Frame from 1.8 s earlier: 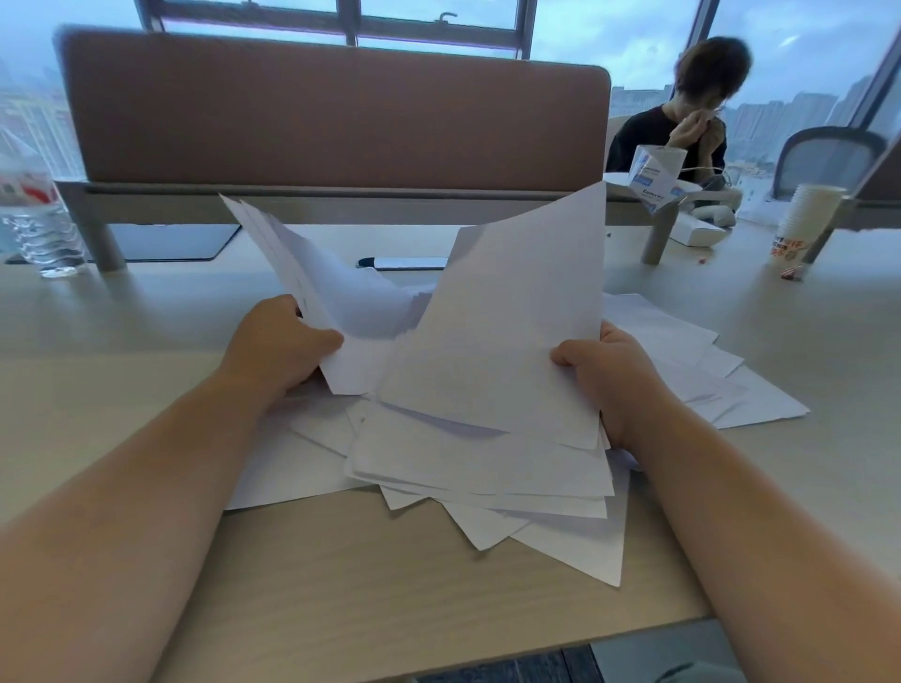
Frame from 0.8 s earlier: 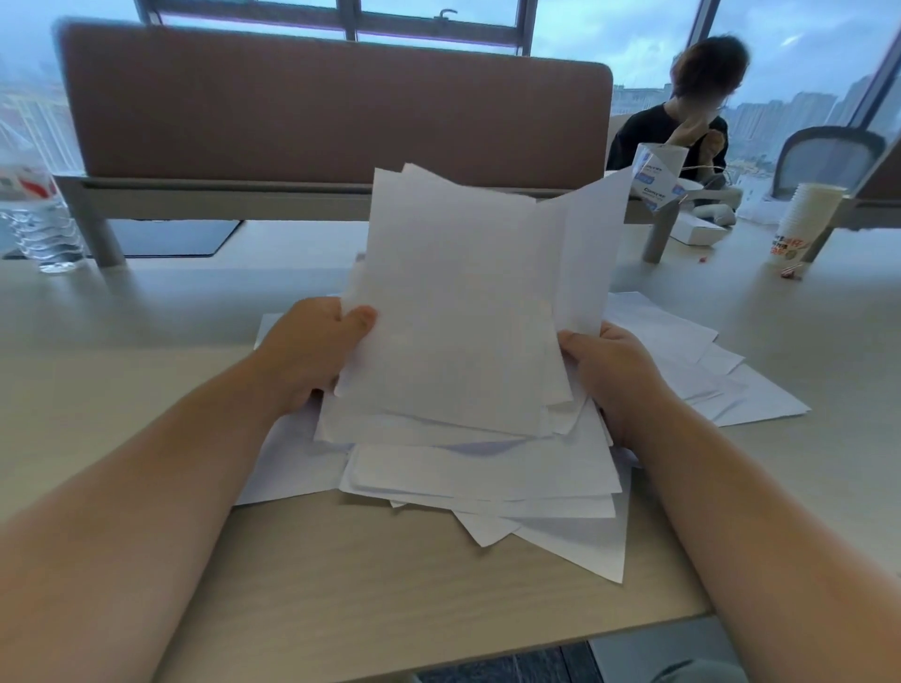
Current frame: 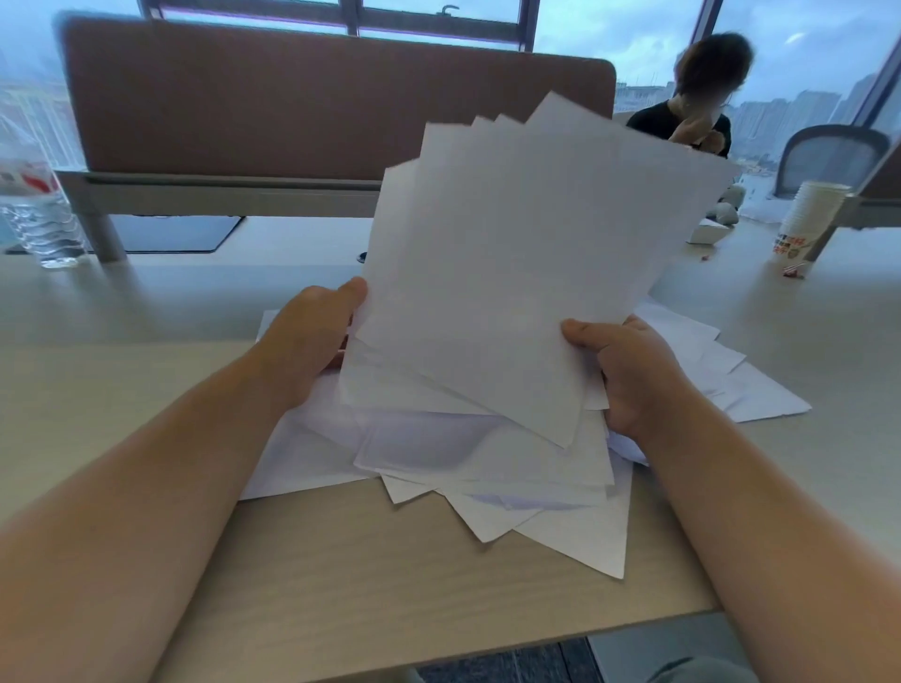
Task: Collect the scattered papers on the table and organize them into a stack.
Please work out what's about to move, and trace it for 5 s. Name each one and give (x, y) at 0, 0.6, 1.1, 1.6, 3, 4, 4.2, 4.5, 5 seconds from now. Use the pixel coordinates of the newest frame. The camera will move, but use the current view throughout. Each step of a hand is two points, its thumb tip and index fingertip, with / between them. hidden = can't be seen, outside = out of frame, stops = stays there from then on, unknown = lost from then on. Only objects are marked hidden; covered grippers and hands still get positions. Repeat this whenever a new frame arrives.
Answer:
stack of white papers: (500, 296) (475, 387) (488, 352) (481, 334) (442, 330) (400, 379) (452, 349) (467, 358) (458, 371)
white paper sheet: hidden hidden hidden hidden (618, 357) (488, 312) hidden hidden hidden
left hand: (360, 275)/(369, 311) (362, 273)/(410, 331) (399, 319)/(396, 307) (412, 334)/(413, 321) (379, 320)/(383, 305) (378, 333)/(387, 327) (368, 323)/(376, 331) (410, 340)/(395, 338) (383, 345)/(389, 336)
right hand: (561, 328)/(566, 308) (556, 359)/(549, 340) (563, 350)/(558, 308) (557, 346)/(547, 301) (665, 377)/(683, 352) (478, 375)/(462, 366) (383, 427)/(399, 431) (376, 428)/(398, 430) (603, 371)/(653, 332)

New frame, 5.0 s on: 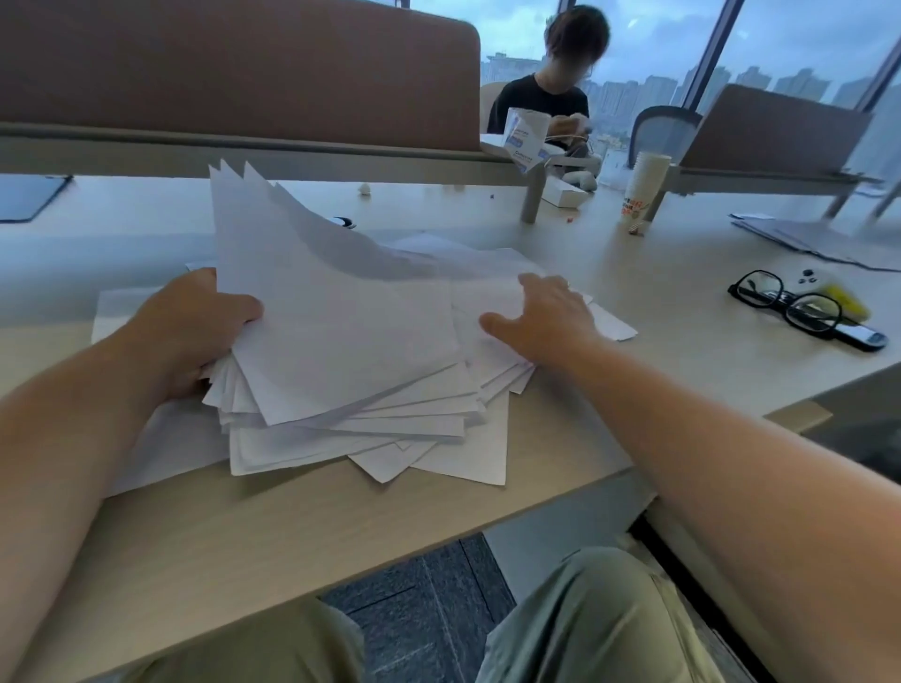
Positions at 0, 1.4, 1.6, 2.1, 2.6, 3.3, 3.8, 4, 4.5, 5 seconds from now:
stack of white papers: (345, 331) (355, 334) (354, 333) (343, 347) (332, 362) (352, 322) (330, 336) (335, 333) stops
white paper sheet: (493, 289) (498, 284) (510, 273) (309, 301) (417, 290) hidden hidden hidden hidden hidden
few white paper sheets: hidden hidden hidden hidden hidden hidden (493, 308) (492, 310) (494, 313) (517, 319)
right hand: (481, 319)/(522, 282) (528, 279)/(526, 275) (571, 231)/(562, 238) (392, 364)/(351, 363) (460, 346)/(427, 334) (340, 397)/(303, 379) (501, 337)/(549, 316) (498, 318)/(516, 323) (518, 296)/(516, 300) (541, 305)/(538, 296)

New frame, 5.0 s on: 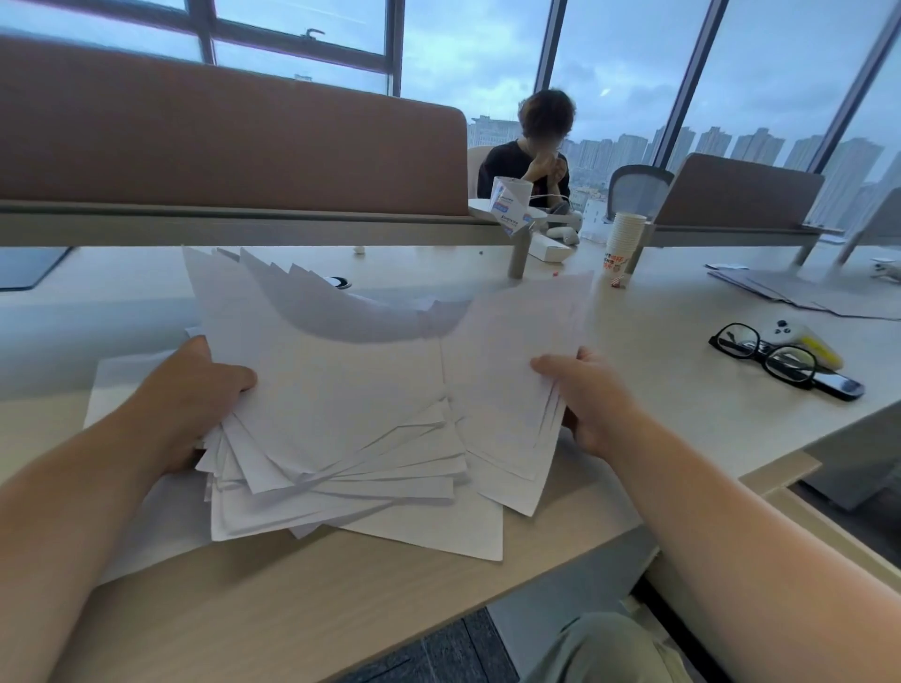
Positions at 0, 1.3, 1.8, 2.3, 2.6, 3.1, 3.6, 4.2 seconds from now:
stack of white papers: (335, 401) (334, 398) (341, 414) (348, 429) (336, 431) (343, 405) (360, 405) (349, 401)
few white paper sheets: (510, 380) (483, 266) (347, 383) (352, 354) (434, 339) (459, 392) (454, 424) hidden
right hand: (532, 367)/(529, 357) (555, 338)/(566, 378) (417, 428)/(389, 410) (474, 344)/(480, 404) (542, 299)/(531, 306) (571, 376)/(566, 337) (541, 595)/(516, 462) (476, 429)/(498, 458)

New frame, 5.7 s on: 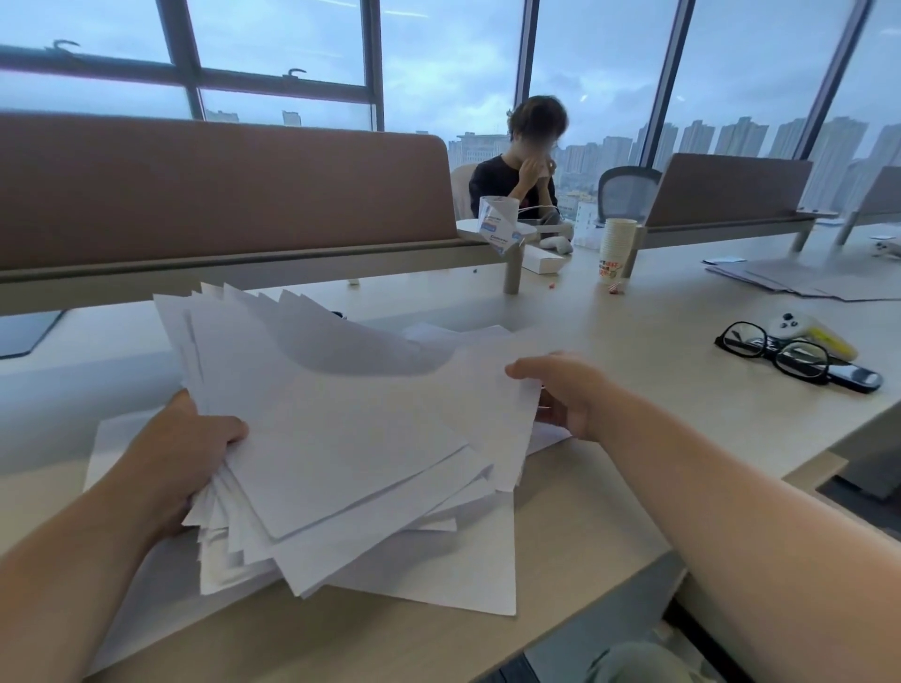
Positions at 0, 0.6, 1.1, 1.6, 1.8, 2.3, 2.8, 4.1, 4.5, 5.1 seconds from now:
stack of white papers: (331, 437) (311, 422) (316, 443) (339, 448) (343, 446) (352, 450) (355, 453) (350, 449) (347, 447) (289, 399)
white paper sheet: (486, 394) (523, 321) (328, 420) hidden hidden hidden hidden hidden hidden hidden
few white paper sheets: hidden hidden (492, 385) (492, 385) (494, 386) (487, 374) (476, 352) (483, 373) (482, 363) (497, 344)
left hand: (242, 431)/(242, 406) (219, 429)/(208, 407) (215, 391)/(231, 414) (254, 435)/(241, 413) (256, 433)/(235, 417) (256, 434)/(242, 414) (254, 429)/(250, 406) (271, 432)/(262, 417) (274, 426)/(257, 413) (217, 403)/(199, 389)
right hand: (505, 377)/(517, 373) (582, 365)/(573, 377) (400, 489)/(374, 441) (520, 380)/(540, 368) (550, 365)/(556, 363) (502, 380)/(499, 377) (533, 339)/(532, 369) (495, 368)/(519, 355) (471, 384)/(462, 378) (531, 358)/(523, 346)

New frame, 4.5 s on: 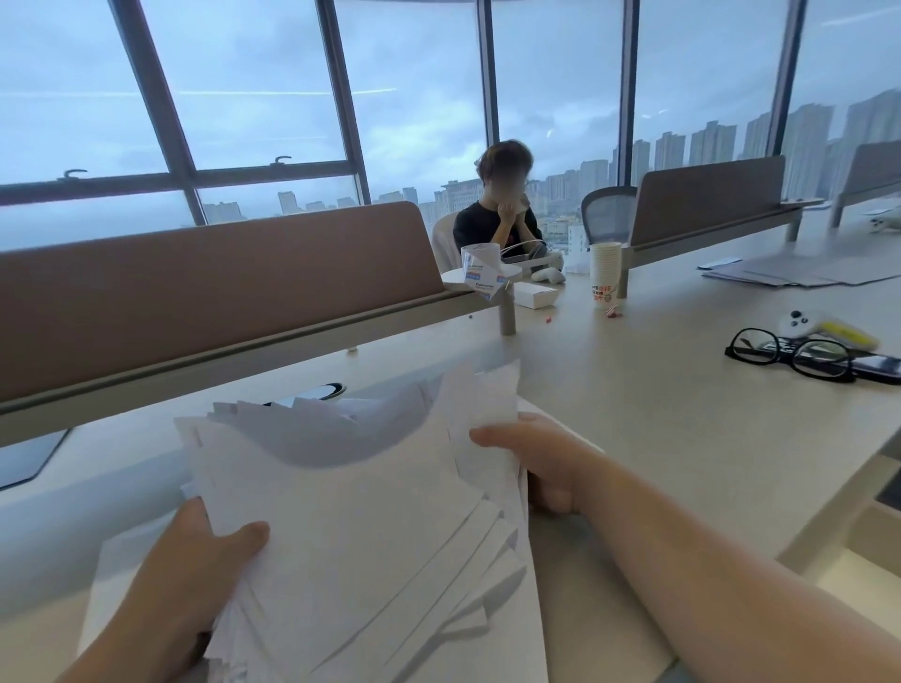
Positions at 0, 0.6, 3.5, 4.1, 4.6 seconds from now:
stack of white papers: (352, 535) (287, 491) (326, 512) (348, 517) (343, 489)
few white paper sheets: (479, 423) (493, 399) hidden hidden hidden
left hand: (270, 526)/(254, 512) (211, 510)/(192, 497) (241, 499)/(239, 505) (250, 530)/(233, 494) (244, 518)/(232, 478)
right hand: (471, 446)/(464, 439) (532, 406)/(522, 394) (337, 622)/(323, 572) (480, 444)/(507, 412) (518, 405)/(553, 393)

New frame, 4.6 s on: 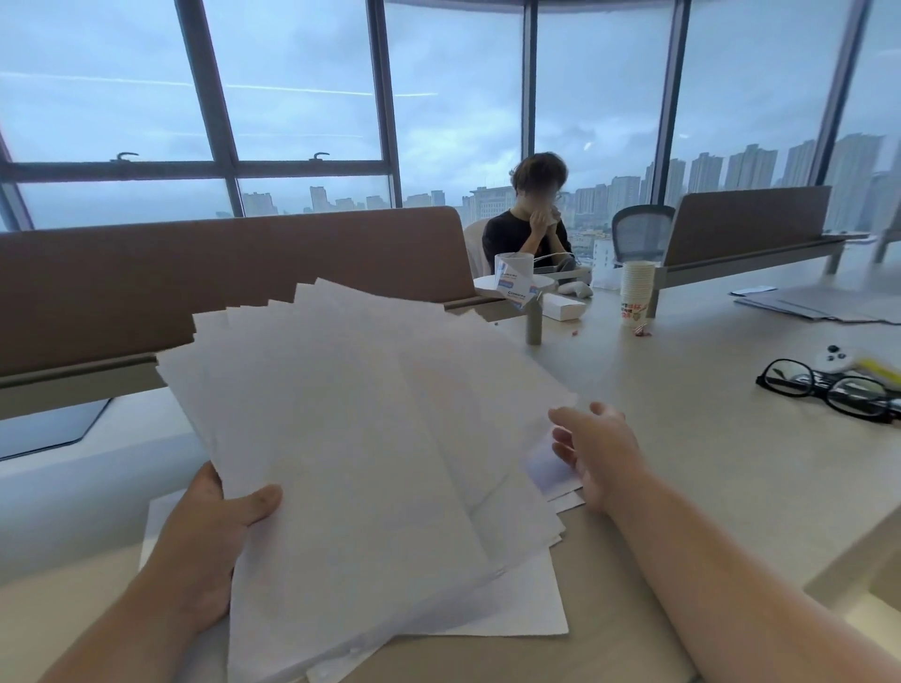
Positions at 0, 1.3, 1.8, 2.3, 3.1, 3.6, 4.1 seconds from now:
stack of white papers: (373, 479) (411, 509) (406, 539) (373, 458) (332, 318) (369, 362) (375, 356)
left hand: (281, 496)/(272, 458) (301, 507)/(303, 475) (351, 529)/(339, 493) (306, 464)/(291, 433) (245, 394)/(219, 375) (262, 346)/(240, 323) (294, 305)/(280, 279)
right hand: (548, 414)/(581, 406) (526, 432)/(517, 449) (483, 441)/(482, 415) (449, 448)/(459, 408) (449, 350)/(467, 294) (473, 346)/(496, 283) (455, 318)/(469, 260)

